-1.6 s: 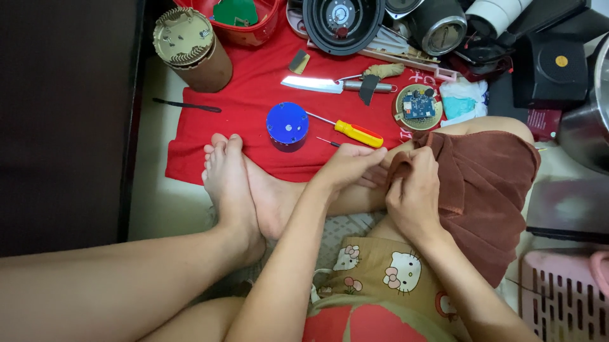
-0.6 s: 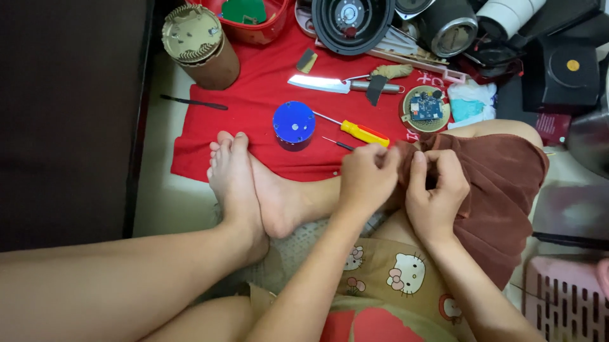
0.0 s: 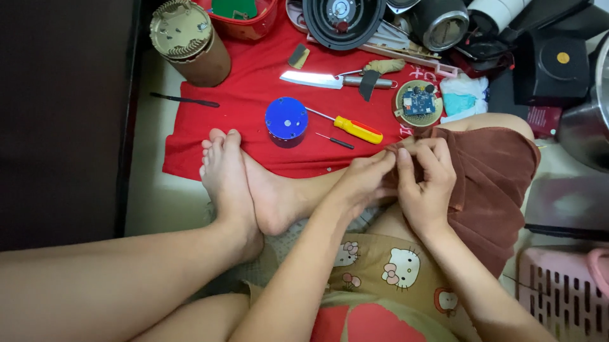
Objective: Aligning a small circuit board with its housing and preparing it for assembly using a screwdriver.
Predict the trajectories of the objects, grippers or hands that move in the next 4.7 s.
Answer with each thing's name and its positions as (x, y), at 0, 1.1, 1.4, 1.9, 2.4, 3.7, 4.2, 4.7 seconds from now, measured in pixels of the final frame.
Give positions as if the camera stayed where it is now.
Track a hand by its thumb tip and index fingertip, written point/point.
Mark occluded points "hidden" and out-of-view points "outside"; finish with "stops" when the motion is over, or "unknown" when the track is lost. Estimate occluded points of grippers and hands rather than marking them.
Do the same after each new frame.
brown towel: (476, 190) (476, 192) (478, 191) (479, 192) (480, 190) (478, 192) (482, 194) (491, 197)
left hand: (403, 143)/(398, 156) (393, 151)/(391, 163) (395, 152)/(391, 164) (398, 151)/(392, 168) (402, 157)/(402, 168) (397, 156)/(393, 150) (402, 151)/(405, 148) (398, 159)/(400, 151)
right hand: (401, 149)/(396, 155) (402, 148)/(400, 161) (403, 149)/(402, 161) (404, 148)/(403, 161) (403, 147)/(405, 166) (403, 166)/(400, 157) (414, 162)/(415, 156) (414, 163)/(412, 162)

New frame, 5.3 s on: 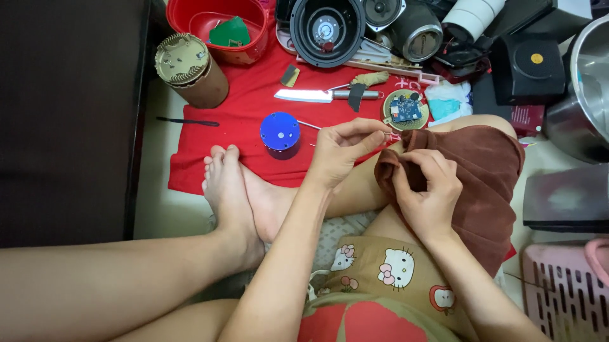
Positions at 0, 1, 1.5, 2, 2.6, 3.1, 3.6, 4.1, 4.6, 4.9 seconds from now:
brown towel: (468, 190) (464, 192) (447, 184) (440, 180) stops
yellow-handled screwdriver: (309, 125) (309, 125) (309, 125) (328, 134) (340, 126) stops
left hand: (385, 135)/(384, 128) (342, 132)/(340, 128) (324, 168)/(324, 171) stops
right hand: (399, 163)/(399, 158) (393, 181)/(388, 176) (360, 155)/(363, 152) (347, 158)/(356, 147) (356, 153)/(355, 148) (351, 158)/(349, 156) (353, 155)/(356, 154) (360, 156)/(363, 154) stops

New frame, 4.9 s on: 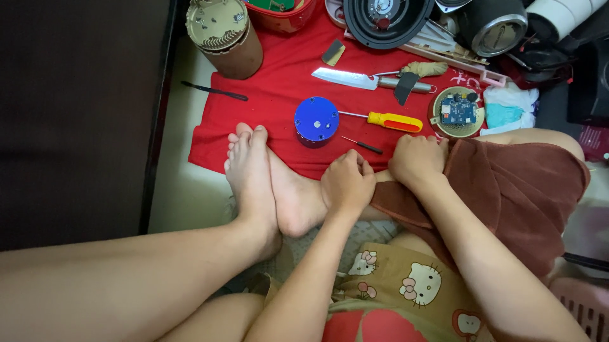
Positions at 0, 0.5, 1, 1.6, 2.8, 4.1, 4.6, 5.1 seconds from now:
left hand: (365, 167)/(360, 168) (364, 166)/(361, 167) (367, 163)/(372, 150) (354, 140)/(362, 157) (413, 163)/(410, 172) (402, 145)/(401, 161) (403, 148)/(399, 161) (406, 149)/(404, 164)
right hand: (404, 153)/(408, 154) (400, 154)/(408, 154) (376, 159)/(373, 160) (378, 200)/(374, 187) (410, 156)/(411, 151) (414, 156)/(415, 145) (398, 163)/(399, 155) (408, 159)/(409, 157)

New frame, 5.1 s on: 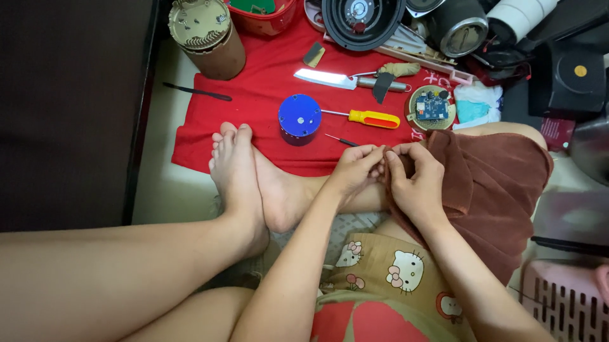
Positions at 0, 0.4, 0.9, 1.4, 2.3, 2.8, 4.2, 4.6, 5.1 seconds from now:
left hand: (387, 144)/(386, 159) (388, 147)/(387, 158) (387, 146)/(387, 157) (386, 149)/(387, 157) (381, 150)/(380, 157) (372, 145)/(367, 154) (369, 134)/(368, 149) (385, 139)/(378, 151) (404, 138)/(388, 154)
right hand: (389, 153)/(390, 151) (391, 152)/(391, 152) (389, 151)/(390, 153) (388, 152)/(389, 153) (388, 153)/(390, 155) (387, 149)/(387, 163) (386, 150)/(391, 152) (454, 134)/(450, 142) (474, 146)/(490, 135)

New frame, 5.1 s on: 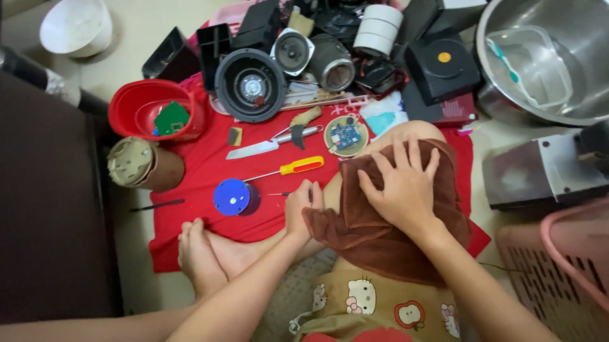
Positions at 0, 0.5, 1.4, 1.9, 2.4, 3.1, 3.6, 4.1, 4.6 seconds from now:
brown towel: (395, 211) (395, 212) (402, 217) (404, 219) (403, 219) (404, 218) (401, 213) (393, 214) (386, 221)
left hand: (317, 182)/(313, 198) (316, 183)/(312, 201) (315, 187)/(312, 202) (316, 188)/(313, 200) (314, 190)/(313, 200) (315, 189)/(313, 201) (317, 189)/(313, 200) (306, 211)/(296, 214) (257, 206)/(248, 207)
right hand: (360, 174)/(374, 156) (360, 170)/(372, 157) (357, 172)/(368, 160) (358, 170)/(367, 162) (357, 171)/(366, 163) (358, 172)/(367, 164) (359, 171)/(369, 162) (362, 169)/(373, 159) (290, 177)/(286, 164)

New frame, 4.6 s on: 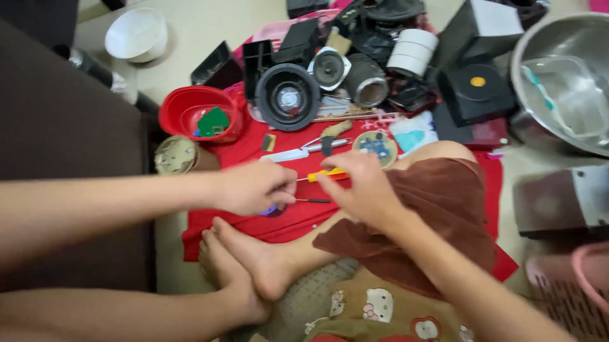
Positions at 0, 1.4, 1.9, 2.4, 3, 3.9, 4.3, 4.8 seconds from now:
black rectangular plastic housing: (257, 63) (257, 63) (257, 63) (257, 63) (257, 63) (232, 53) (217, 83) (242, 138)
large round black speaker: (287, 97) (287, 97) (287, 97) (287, 97) (287, 97) (287, 97) (287, 97) (275, 102)
small speaker with black mounting plate: hidden (224, 57) (297, 21) (321, 30) (322, 36) stops
left hand: (291, 201)/(282, 201) (247, 173)/(248, 164) (259, 167)/(259, 160) (263, 161)/(268, 157) (245, 117)/(247, 116) (215, 68)/(216, 59) (202, 94)/(200, 103) (222, 153)/(223, 161)
right hand: (324, 177)/(322, 165) (223, 51)/(222, 60) (304, 21)/(302, 26) (342, 23)/(340, 37) (318, 103)/(318, 112) (343, 161)/(344, 164) (338, 156)/(337, 161) (288, 110)/(296, 117)

